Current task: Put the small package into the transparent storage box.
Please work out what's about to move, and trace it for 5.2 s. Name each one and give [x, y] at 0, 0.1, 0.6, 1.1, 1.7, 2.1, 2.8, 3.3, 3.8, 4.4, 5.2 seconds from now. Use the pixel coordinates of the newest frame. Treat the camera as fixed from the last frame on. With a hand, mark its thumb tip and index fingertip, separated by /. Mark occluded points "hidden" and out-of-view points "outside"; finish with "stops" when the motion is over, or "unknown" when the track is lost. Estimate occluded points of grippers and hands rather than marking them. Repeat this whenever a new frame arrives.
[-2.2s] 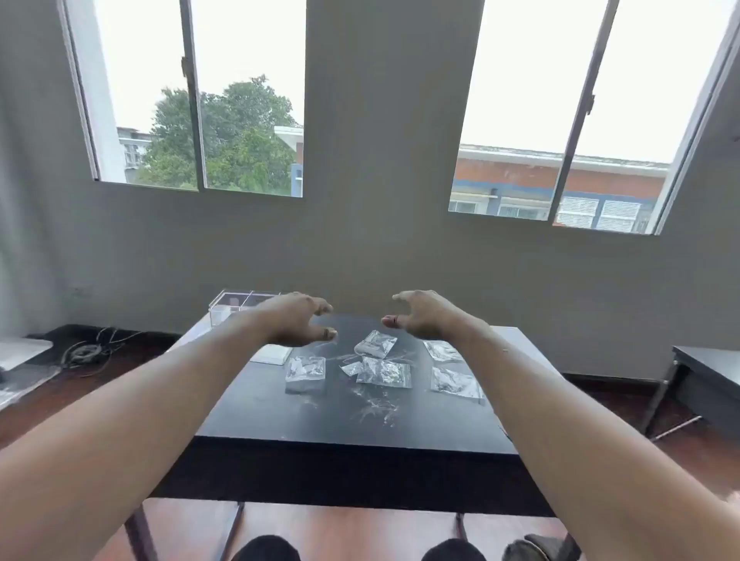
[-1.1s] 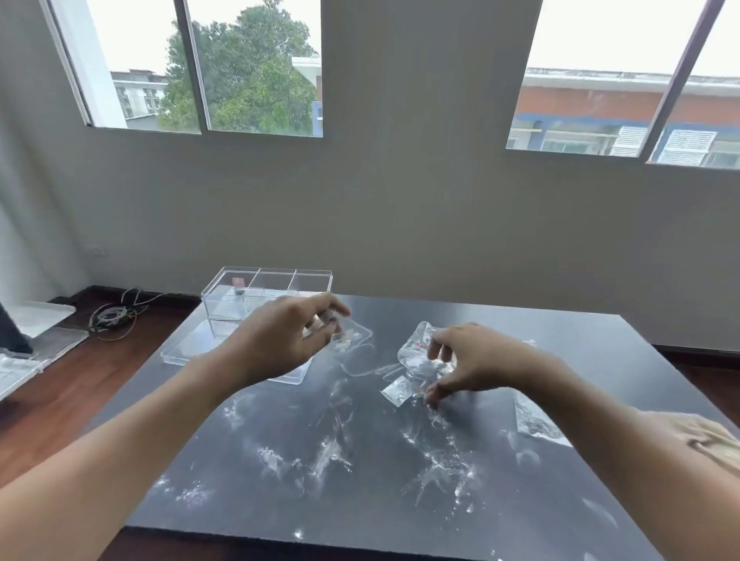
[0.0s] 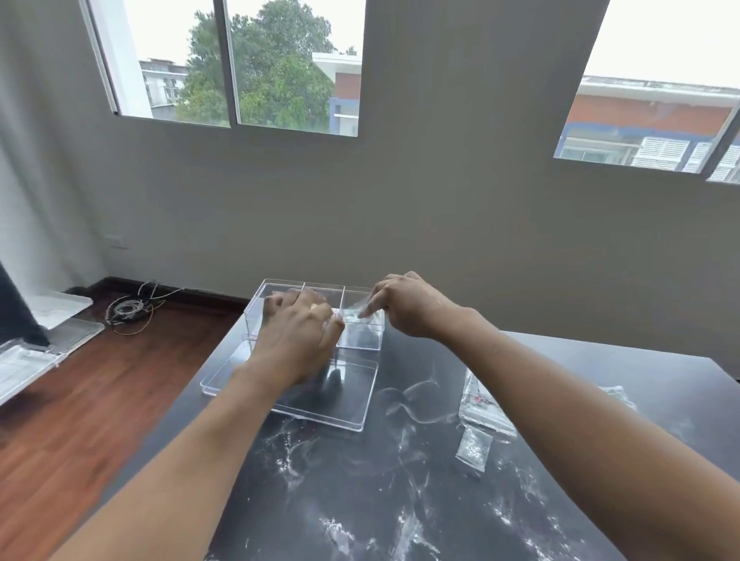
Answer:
small clear plastic packet: [361, 317] [358, 319] [357, 327] [362, 332] stops
tiny clear plastic packet: [474, 448] [474, 448] [474, 448] [474, 448] [474, 448] [474, 448] [452, 432] [344, 307] [276, 302] hidden hidden
small clear plastic packet: [483, 407] [483, 407] [483, 407] [483, 407] [483, 407] [483, 407] [486, 402] [462, 357] [331, 281] [318, 316] hidden
left hand: [334, 312]/[328, 326] [329, 309]/[327, 320] [317, 306]/[314, 319] [321, 314]/[319, 315] [335, 306]/[325, 320] [430, 368]/[425, 356] [461, 435]/[470, 420] [349, 307]/[348, 306] [279, 293]/[281, 296] [269, 299]/[277, 304] [428, 315]/[428, 315]
right hand: [388, 300]/[358, 312] [376, 302]/[349, 307] [384, 309]/[368, 320] [367, 334]/[368, 337] [370, 334]/[362, 325] [470, 354]/[462, 336] [498, 447]/[492, 395] [472, 358]/[472, 365] [344, 283]/[345, 284] [319, 311]/[340, 329] [500, 358]/[487, 349]

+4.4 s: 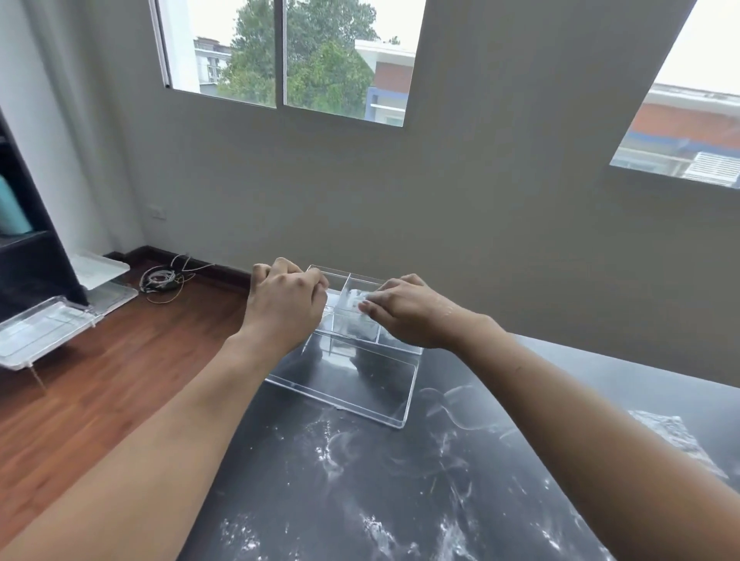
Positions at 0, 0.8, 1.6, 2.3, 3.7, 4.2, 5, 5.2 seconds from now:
small clear plastic packet: [678, 440] hidden [682, 449] [638, 390] [321, 293] hidden hidden hidden
small clear plastic packet: [722, 547] [722, 547] outside [725, 510] [402, 292] [401, 305] [409, 331] [409, 331]
left hand: [317, 284]/[322, 289] [488, 318]/[486, 318] [689, 461]/[655, 411] [639, 403]/[612, 386] [323, 283]/[322, 283] [336, 278]/[324, 289] [293, 380]/[289, 362] [283, 395]/[277, 387]
right hand: [365, 301]/[383, 321] [564, 373]/[543, 361] outside/[727, 497] [713, 498]/[736, 495] [410, 309]/[418, 309] [391, 312]/[405, 327] [392, 422]/[394, 402] [381, 424]/[385, 416]

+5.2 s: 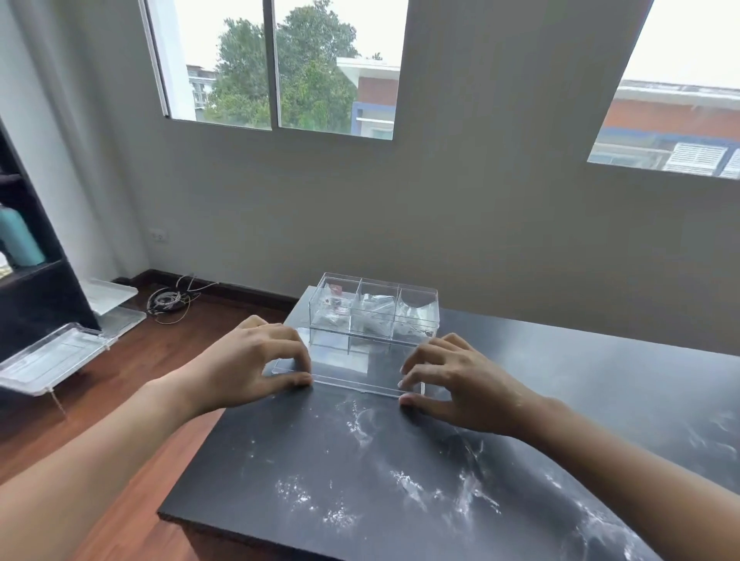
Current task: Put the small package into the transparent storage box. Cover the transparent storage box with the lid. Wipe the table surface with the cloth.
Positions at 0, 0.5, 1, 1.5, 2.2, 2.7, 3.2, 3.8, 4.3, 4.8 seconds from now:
transparent box lid: [351, 362] [385, 311] [384, 255] [372, 274] [377, 270] [624, 367] stops
beige cloth: outside outside outside outside outside outside outside outside outside [738, 522]
left hand: [314, 378]/[307, 373] [329, 276]/[327, 284] [348, 249]/[334, 233] [334, 259]/[320, 255] [333, 266]/[322, 264] [373, 261]/[370, 253] [642, 361]/[635, 345] outside outside outside
right hand: [400, 397]/[403, 391] [406, 341]/[405, 296] [402, 288]/[446, 218] [387, 317]/[422, 257] [392, 319]/[410, 273] [435, 286]/[441, 280] [711, 339]/[735, 389] outside outside outside

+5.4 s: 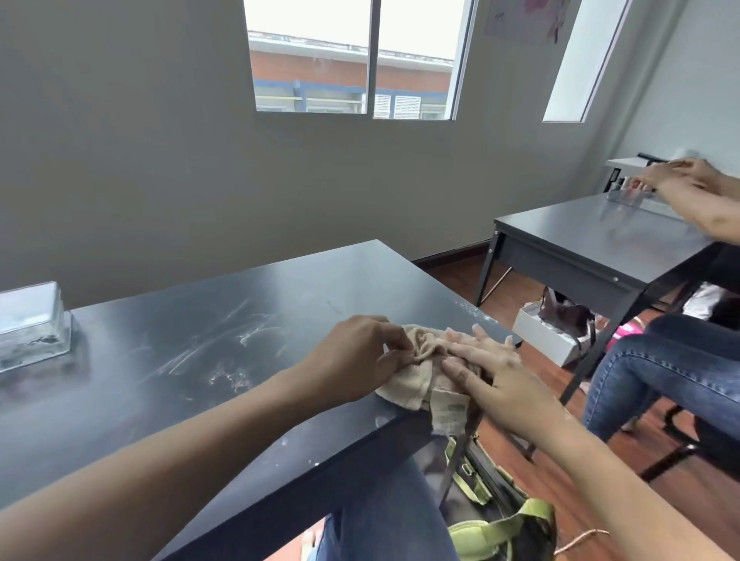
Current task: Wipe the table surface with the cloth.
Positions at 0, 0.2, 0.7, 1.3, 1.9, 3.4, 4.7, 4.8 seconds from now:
beige cloth: [428, 372] [428, 345] [423, 336] [444, 352] [416, 375] [328, 382] [326, 380] [280, 406]
left hand: [407, 353]/[409, 354] [415, 328]/[418, 331] [380, 312]/[387, 309] [382, 315]/[388, 308] [381, 318]/[387, 310] [151, 308]/[160, 288] [148, 333]/[160, 331] [151, 330]/[162, 329]
right hand: [447, 362]/[438, 342] [447, 333]/[447, 319] [450, 334]/[430, 302] [442, 362]/[432, 334] [414, 387]/[400, 355] [293, 375]/[265, 350] [287, 377]/[278, 344] [233, 411]/[229, 363]

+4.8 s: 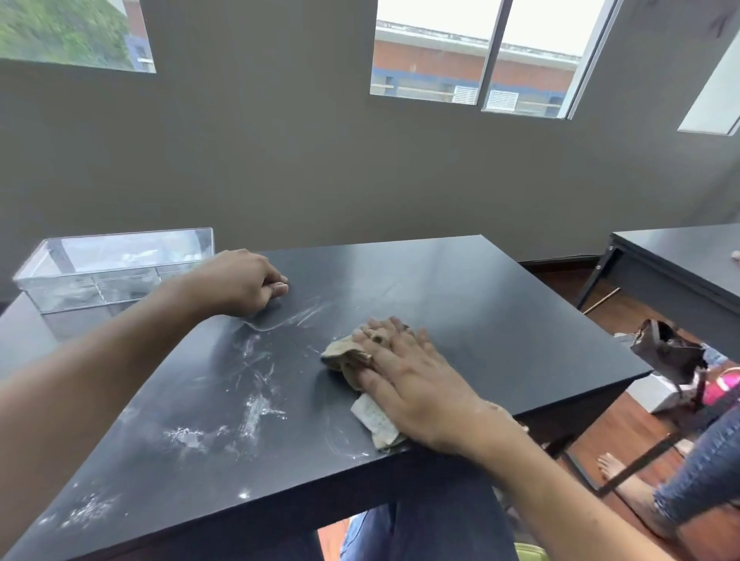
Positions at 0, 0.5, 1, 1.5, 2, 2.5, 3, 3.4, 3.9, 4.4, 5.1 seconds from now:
beige cloth: [365, 376] [386, 322] [463, 333] [356, 390] [366, 410] [360, 373] [255, 381] [247, 381] [133, 411] [126, 396] [156, 410]
left hand: [285, 281]/[289, 283] [278, 282]/[286, 283] [278, 282]/[288, 281] [277, 281]/[287, 279] [277, 286]/[284, 283] [281, 287]/[288, 282] [220, 302]/[232, 304] [73, 344]/[95, 335] outside/[11, 370] outside [35, 350]/[52, 330]
right hand: [359, 368]/[354, 324] [383, 311]/[390, 283] [465, 326]/[452, 314] [374, 378]/[345, 363] [367, 451]/[348, 373] [365, 378]/[370, 385] [265, 390]/[267, 352] [254, 394]/[256, 354] [148, 420]/[164, 364] [122, 397]/[158, 347] [142, 389]/[156, 347]

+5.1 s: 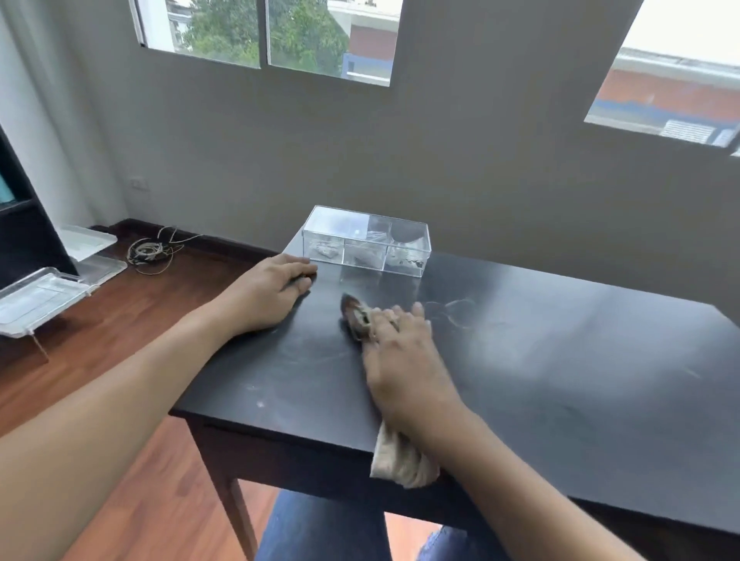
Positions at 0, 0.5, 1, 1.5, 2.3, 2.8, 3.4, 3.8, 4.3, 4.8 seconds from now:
beige cloth: [376, 359] [384, 365] [445, 376] [436, 374] [316, 389] [321, 444] [286, 445] [308, 367] [305, 355] [364, 323]
left hand: [309, 282]/[315, 271] [314, 279]/[323, 273] [404, 296]/[411, 295] [401, 295]/[413, 291] [359, 304]/[373, 302] [346, 303]/[360, 299] [342, 298]/[354, 295] [334, 285]/[344, 281] [327, 288]/[336, 283] [326, 285]/[335, 281]
right hand: [377, 338]/[383, 309] [393, 336]/[394, 306] [463, 340]/[468, 318] [441, 337]/[454, 309] [305, 454]/[308, 401] [366, 463]/[329, 433] [338, 458]/[290, 415] [327, 396]/[294, 385] [332, 375]/[299, 371] [393, 341]/[361, 328]

